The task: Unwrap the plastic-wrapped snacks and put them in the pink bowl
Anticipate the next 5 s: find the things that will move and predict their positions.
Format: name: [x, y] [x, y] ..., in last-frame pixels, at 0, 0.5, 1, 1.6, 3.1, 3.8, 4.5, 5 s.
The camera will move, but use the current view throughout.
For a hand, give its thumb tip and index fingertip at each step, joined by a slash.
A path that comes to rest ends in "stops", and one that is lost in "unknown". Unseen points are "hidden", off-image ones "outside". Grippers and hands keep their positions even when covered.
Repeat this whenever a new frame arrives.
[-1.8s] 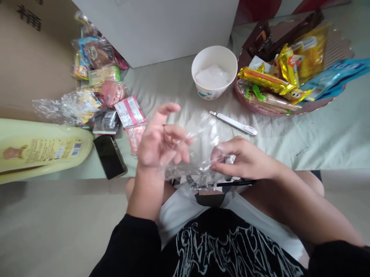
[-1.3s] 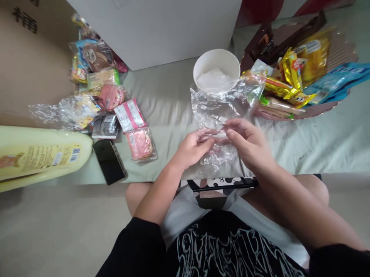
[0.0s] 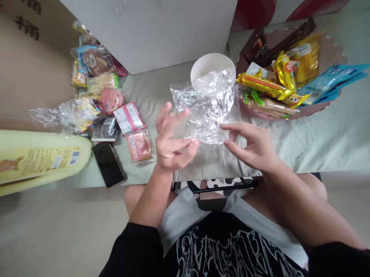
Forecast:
clear plastic wrap sheet: [207, 112] [213, 143] [207, 158] [201, 153] [212, 142] [213, 153] [212, 153] [213, 146]
left hand: [199, 145]/[193, 145] [206, 156]/[195, 155] [195, 138]/[205, 147] [190, 141]/[197, 127] [181, 129]/[185, 136] [199, 152]/[202, 140] [215, 157]/[222, 140] [214, 149]/[216, 132]
right hand: [225, 140]/[218, 130] [228, 142]/[214, 139] [222, 148]/[222, 145] [227, 140]/[231, 136] [240, 123]/[232, 137] [216, 153]/[215, 148] [209, 160]/[215, 166] [212, 151]/[208, 152]

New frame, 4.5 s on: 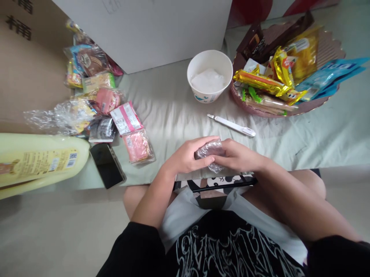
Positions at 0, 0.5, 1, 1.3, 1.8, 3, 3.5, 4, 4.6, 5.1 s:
clear plastic wrap sheet: [210, 152] [211, 144] [205, 151] [212, 161] [217, 149] hidden hidden hidden hidden hidden
white utility knife: [232, 125] [232, 125] [232, 125] [232, 125] [232, 125] [232, 125] [232, 125] [232, 125] [220, 125] [221, 125]
pink snack packet: [138, 147] [138, 147] [138, 147] [138, 147] [138, 147] [138, 147] [138, 147] [143, 144] [177, 128] [188, 127]
clear plastic wrap sheet: [139, 148] [139, 148] [139, 148] [139, 148] [139, 148] hidden hidden [144, 144] [178, 126] [189, 126]
left hand: [214, 156]/[221, 139] [213, 147]/[215, 131] [199, 136]/[203, 138] [203, 146]/[203, 151] [216, 156]/[210, 146] [213, 81]/[220, 83] [177, 100]/[175, 98] [152, 155]/[142, 136] [152, 125]/[178, 124] [176, 131]/[170, 113]
right hand: [208, 159]/[214, 165] [211, 150]/[206, 151] [216, 141]/[215, 120] [210, 158]/[207, 136] [220, 147]/[225, 140] [235, 132]/[233, 134] [242, 131]/[239, 134] [226, 137]/[226, 138] [229, 130]/[222, 124] [220, 132]/[213, 124]

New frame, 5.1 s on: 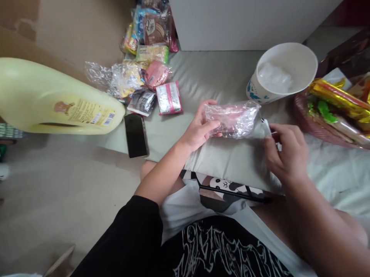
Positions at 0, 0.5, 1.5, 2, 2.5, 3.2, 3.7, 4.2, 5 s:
white utility knife: [267, 131] [259, 131] [252, 127] [246, 126] [244, 127] [261, 136] [283, 140] [281, 136] [281, 136]
pink snack packet: [231, 121] [235, 124] [236, 118] [237, 117] [237, 116] [239, 118] [240, 119] [244, 141] [249, 127]
clear plastic wrap sheet: [233, 121] [237, 124] [238, 115] [239, 115] [240, 114] [241, 117] [242, 119] [247, 142] [237, 120]
left hand: [221, 121]/[217, 101] [231, 132]/[228, 105] [237, 131]/[237, 129] [235, 130]/[236, 129] [235, 131]/[238, 129] [236, 130]/[233, 129] [235, 129]/[234, 125] [234, 125]/[233, 116] [210, 108]/[207, 90]
right hand: [266, 137]/[262, 126] [263, 138]/[258, 131] [254, 130]/[248, 125] [251, 134]/[244, 126] [250, 133]/[242, 126] [267, 142]/[261, 136] [287, 147]/[284, 143] [263, 147]/[262, 126] [308, 147]/[291, 153]

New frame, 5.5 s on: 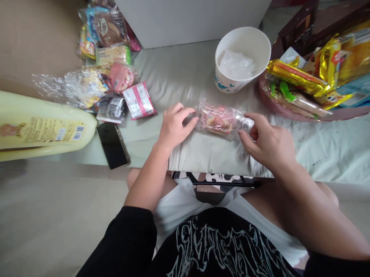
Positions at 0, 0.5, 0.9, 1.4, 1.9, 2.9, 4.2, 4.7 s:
pink snack packet: [219, 120] [217, 121] [220, 119] [218, 134] [218, 134] [212, 142] [347, 70] [347, 70]
clear plastic wrap sheet: [220, 119] [220, 121] [217, 118] [211, 142] [207, 137] [200, 129] [204, 137] [202, 137]
left hand: [195, 117]/[195, 112] [193, 111]/[196, 113] [189, 119]/[186, 122] [187, 152]/[185, 159] [191, 140]/[180, 114] [178, 116]/[177, 121] [179, 117]/[178, 125] [175, 117]/[174, 124]
right hand: [242, 132]/[244, 117] [243, 129]/[241, 121] [252, 135]/[246, 138] [241, 153]/[251, 165] [245, 130]/[236, 117] [215, 149]/[211, 134] [282, 133]/[269, 110] [235, 145]/[221, 142]

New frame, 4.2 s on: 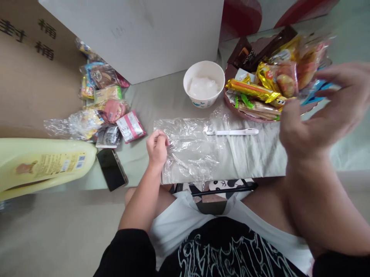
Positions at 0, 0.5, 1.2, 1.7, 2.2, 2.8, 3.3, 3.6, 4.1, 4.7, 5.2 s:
clear plastic wrap sheet: [190, 149] [187, 150] [180, 154] [193, 151] [186, 157] [187, 154] [187, 145] [200, 144] [196, 136] [199, 133] [195, 130]
left hand: [164, 136]/[165, 143] [160, 136]/[160, 143] [157, 132]/[154, 138] [163, 134]/[162, 140] [162, 133]/[161, 140] [163, 133]/[163, 139] [150, 132]/[149, 125] [152, 189]/[174, 148] [150, 138]/[162, 146] [160, 130]/[155, 144] [153, 123]/[156, 133]
right hand: [243, 138]/[229, 121] [217, 152]/[204, 152] [202, 166]/[199, 170] [216, 147]/[212, 148] [204, 167]/[203, 169] [200, 183]/[205, 172] [208, 149]/[223, 163] [231, 117]/[241, 138] [229, 124]/[232, 139] [228, 133]/[235, 117] [229, 128]/[229, 123]

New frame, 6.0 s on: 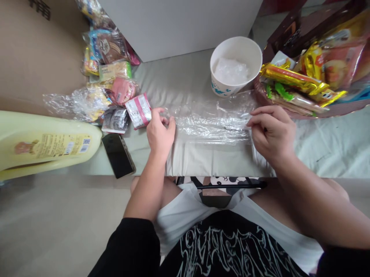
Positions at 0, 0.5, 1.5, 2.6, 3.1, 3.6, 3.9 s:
clear plastic wrap sheet: [212, 122] [213, 123] [205, 140] [222, 139] [223, 123] [223, 128] [224, 128]
left hand: [171, 119]/[165, 111] [173, 121]/[164, 104] [179, 127]/[168, 113] [179, 118]/[193, 117] [208, 134]/[208, 130] [210, 129]/[213, 135] [215, 133]/[213, 139]
right hand: [256, 123]/[247, 127] [252, 123]/[252, 121] unknown

